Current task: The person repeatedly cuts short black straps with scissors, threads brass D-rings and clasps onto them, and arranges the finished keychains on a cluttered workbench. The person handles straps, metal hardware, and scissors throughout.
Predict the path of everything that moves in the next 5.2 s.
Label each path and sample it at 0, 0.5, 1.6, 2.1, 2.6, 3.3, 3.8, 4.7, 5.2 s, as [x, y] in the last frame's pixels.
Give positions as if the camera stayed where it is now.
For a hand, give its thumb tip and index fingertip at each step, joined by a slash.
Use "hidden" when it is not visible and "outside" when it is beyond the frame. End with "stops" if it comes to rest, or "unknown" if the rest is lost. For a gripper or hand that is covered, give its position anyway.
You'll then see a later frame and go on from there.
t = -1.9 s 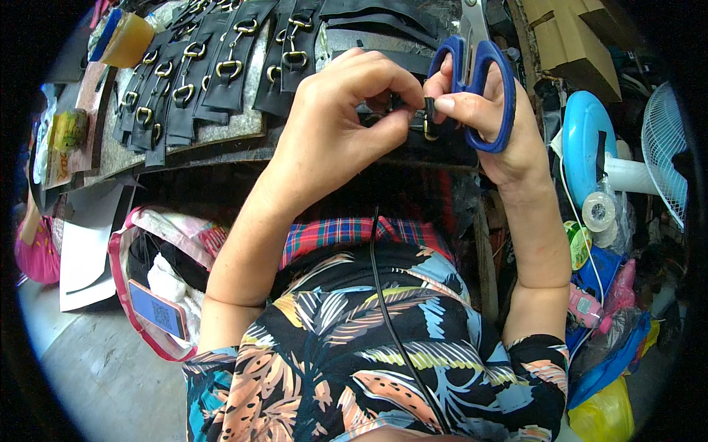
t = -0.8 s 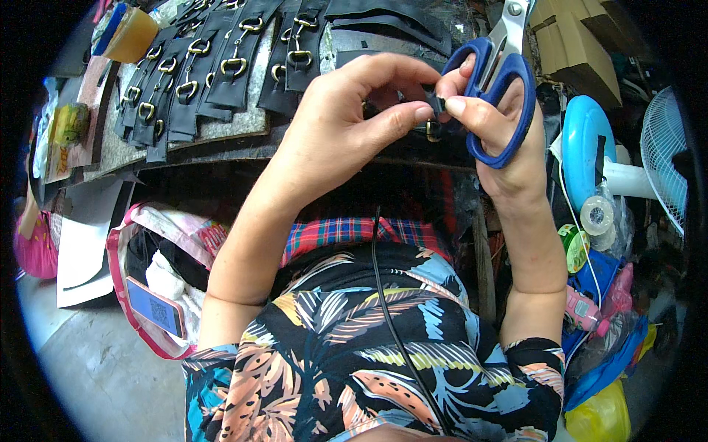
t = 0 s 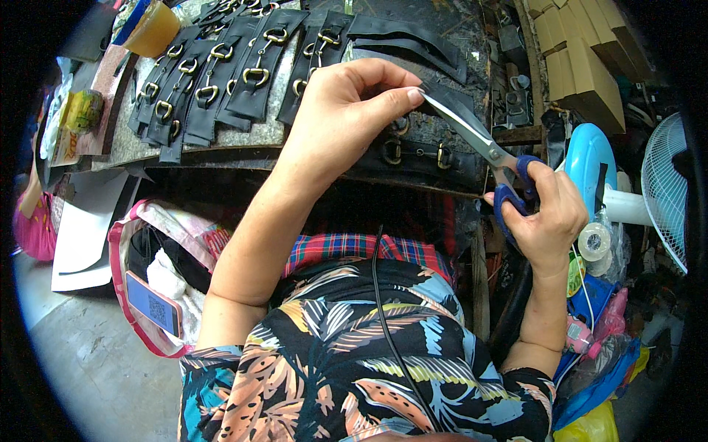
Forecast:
blue-handled scissors: [496, 158] [495, 166] [507, 129] [459, 39] stops
brass horsebit buckle with thin black tabs: [398, 124] [398, 131] [399, 135] [396, 85] [454, 129] [409, 89] [407, 94] [407, 95] [413, 94]
left hand: [416, 99]/[414, 88] [419, 99]/[417, 95] [422, 111]/[418, 102] [392, 90]/[399, 64] [427, 140]/[443, 115] [357, 100]/[365, 88] [350, 96]/[351, 84] [349, 99]/[348, 88] [356, 102]/[355, 89]
right hand: [495, 191]/[523, 166] [495, 202]/[522, 173] [500, 150]/[513, 149] [463, 70]/[458, 36] [479, 134]/[483, 121] [465, 101]/[458, 90] [454, 110]/[457, 98] [455, 110]/[460, 99] [455, 98]/[453, 70]

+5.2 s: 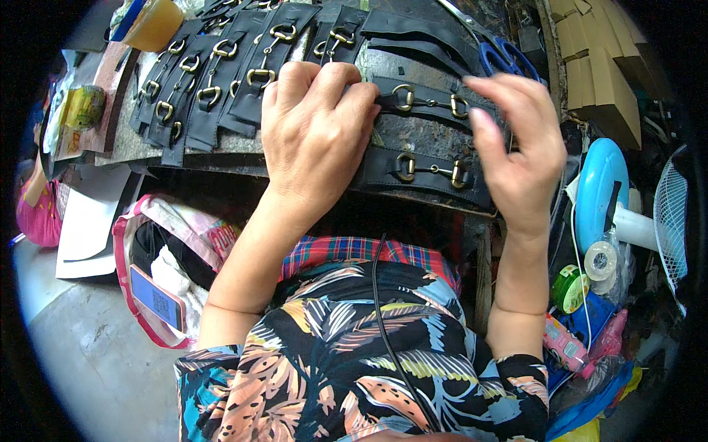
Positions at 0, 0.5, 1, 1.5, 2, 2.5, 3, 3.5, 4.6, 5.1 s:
blue-handled scissors: [487, 42] [487, 42] [487, 42] [487, 42] [487, 42] [487, 42] [487, 42] [487, 42] [483, 41] [465, 202]
brass horsebit buckle with thin black tabs: [430, 103] [408, 85] [424, 93] [424, 100] [443, 108] [442, 107] [438, 106] [404, 88] [442, 126] [442, 126]
wide black leather strap: [427, 102] [427, 102] [427, 102] [427, 102] [427, 102] [427, 102] [427, 102] [427, 102] [392, 79] [403, 87]
left hand: [368, 108]/[368, 95] [361, 87]/[360, 76] [398, 95]/[393, 86] [408, 108]/[409, 93] [383, 109]/[389, 91] [380, 106]/[388, 97] [385, 106]/[405, 88] [360, 84]/[370, 59] [367, 88]/[359, 49] [375, 96]/[366, 58]
right hand: [476, 112]/[476, 83] [423, 93]/[428, 86] [419, 106]/[422, 81] [422, 106]/[429, 90] [460, 120]/[463, 102] [485, 118]/[481, 95] [492, 114]/[500, 96] [420, 91]/[422, 82] [508, 80]/[518, 64] [468, 283]/[463, 248]

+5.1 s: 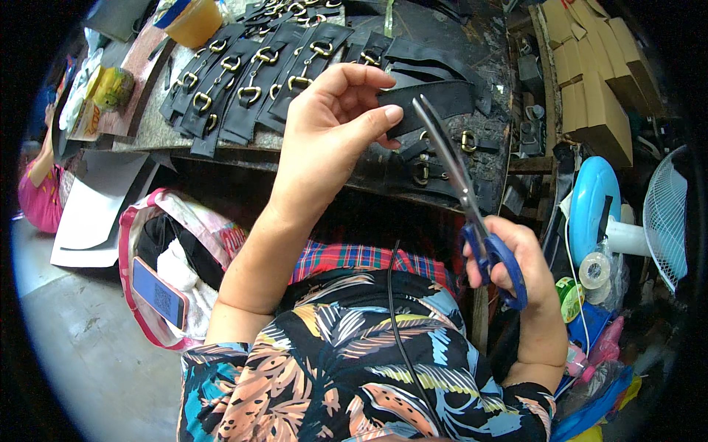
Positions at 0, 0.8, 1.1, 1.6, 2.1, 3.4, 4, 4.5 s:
blue-handled scissors: [470, 206] [471, 210] [465, 212] [463, 209] [465, 212] [549, 143] [487, 219] [496, 221]
wide black leather strap: [420, 105] [429, 110] [428, 112] [424, 115] [424, 116] [454, 191] [403, 124] [407, 151]
left hand: [399, 111]/[392, 79] [409, 108]/[404, 75] [412, 112]/[407, 82] [413, 116]/[407, 82] [408, 113]/[401, 81] [453, 199]/[453, 192] [401, 134]/[407, 121] [406, 125]/[410, 123]
right hand: [475, 277]/[467, 250] [490, 272]/[462, 258] [453, 269]/[460, 258] [465, 259]/[464, 259] [457, 260]/[471, 257] [479, 201]/[496, 161] [503, 292]/[477, 253] [521, 293]/[479, 256]

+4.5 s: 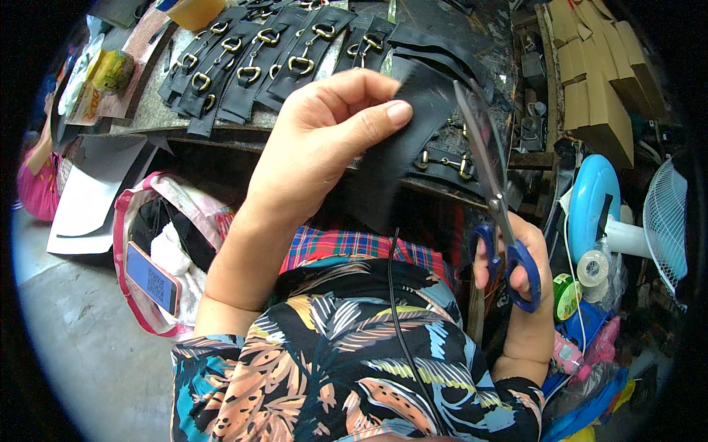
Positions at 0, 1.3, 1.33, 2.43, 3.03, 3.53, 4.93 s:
blue-handled scissors: [497, 208] [474, 218] [474, 218] [469, 209] [467, 208] [533, 118] [499, 65]
wide black leather strap: [407, 130] [441, 97] [443, 98] [433, 109] [433, 110] [353, 49] [446, 93]
left hand: [406, 104]/[411, 104] [425, 113]/[427, 106] [425, 113]/[428, 106] [420, 99]/[422, 111] [418, 98]/[418, 111] [294, 58]/[318, 16] [409, 170]/[414, 142]
right hand: [522, 281]/[478, 245] [506, 282]/[458, 265] [504, 281]/[458, 264] [476, 271]/[459, 252] [457, 263]/[460, 251] [522, 142]/[524, 143] [461, 180]/[472, 151]

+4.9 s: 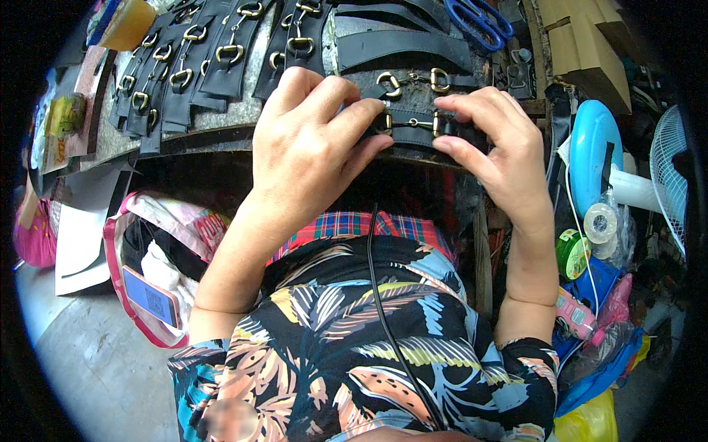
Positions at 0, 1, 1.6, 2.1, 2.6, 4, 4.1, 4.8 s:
brass horsebit buckle with thin black tabs: [413, 78] [418, 87] [424, 72] [371, 79] [417, 79] [414, 64] [414, 64] [413, 49]
left hand: [375, 140]/[373, 109] [359, 101]/[358, 88] [357, 75]/[370, 56] [361, 68]/[370, 35] [331, 80]/[349, 52] [399, 74]/[409, 54] [395, 72]/[405, 48] [349, 67]/[358, 56]
right hand: [438, 142]/[447, 108] [465, 98]/[473, 87] [480, 84]/[475, 65] [455, 86]/[452, 68] [428, 100]/[436, 69] [446, 81]/[443, 47] [450, 79]/[447, 46] [445, 59]/[442, 46]

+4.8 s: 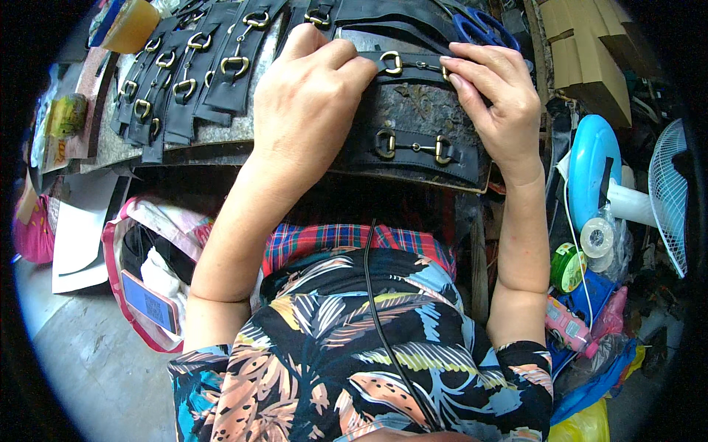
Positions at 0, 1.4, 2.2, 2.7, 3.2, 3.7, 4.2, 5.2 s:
brass horsebit buckle with thin black tabs: [420, 65] [415, 69] [414, 69] [412, 70] [355, 59] [377, 59] [401, 70] [422, 66]
wide black leather strap: [415, 66] [415, 66] [415, 66] [415, 66] [415, 66] [415, 66] [388, 65] [401, 58]
right hand: [451, 76]/[449, 63] [463, 80]/[465, 77] [456, 140]/[431, 125] [437, 94]/[438, 73] [384, 68]/[376, 54] [400, 69]/[398, 53] [405, 74]/[411, 68] [398, 70]/[409, 53]

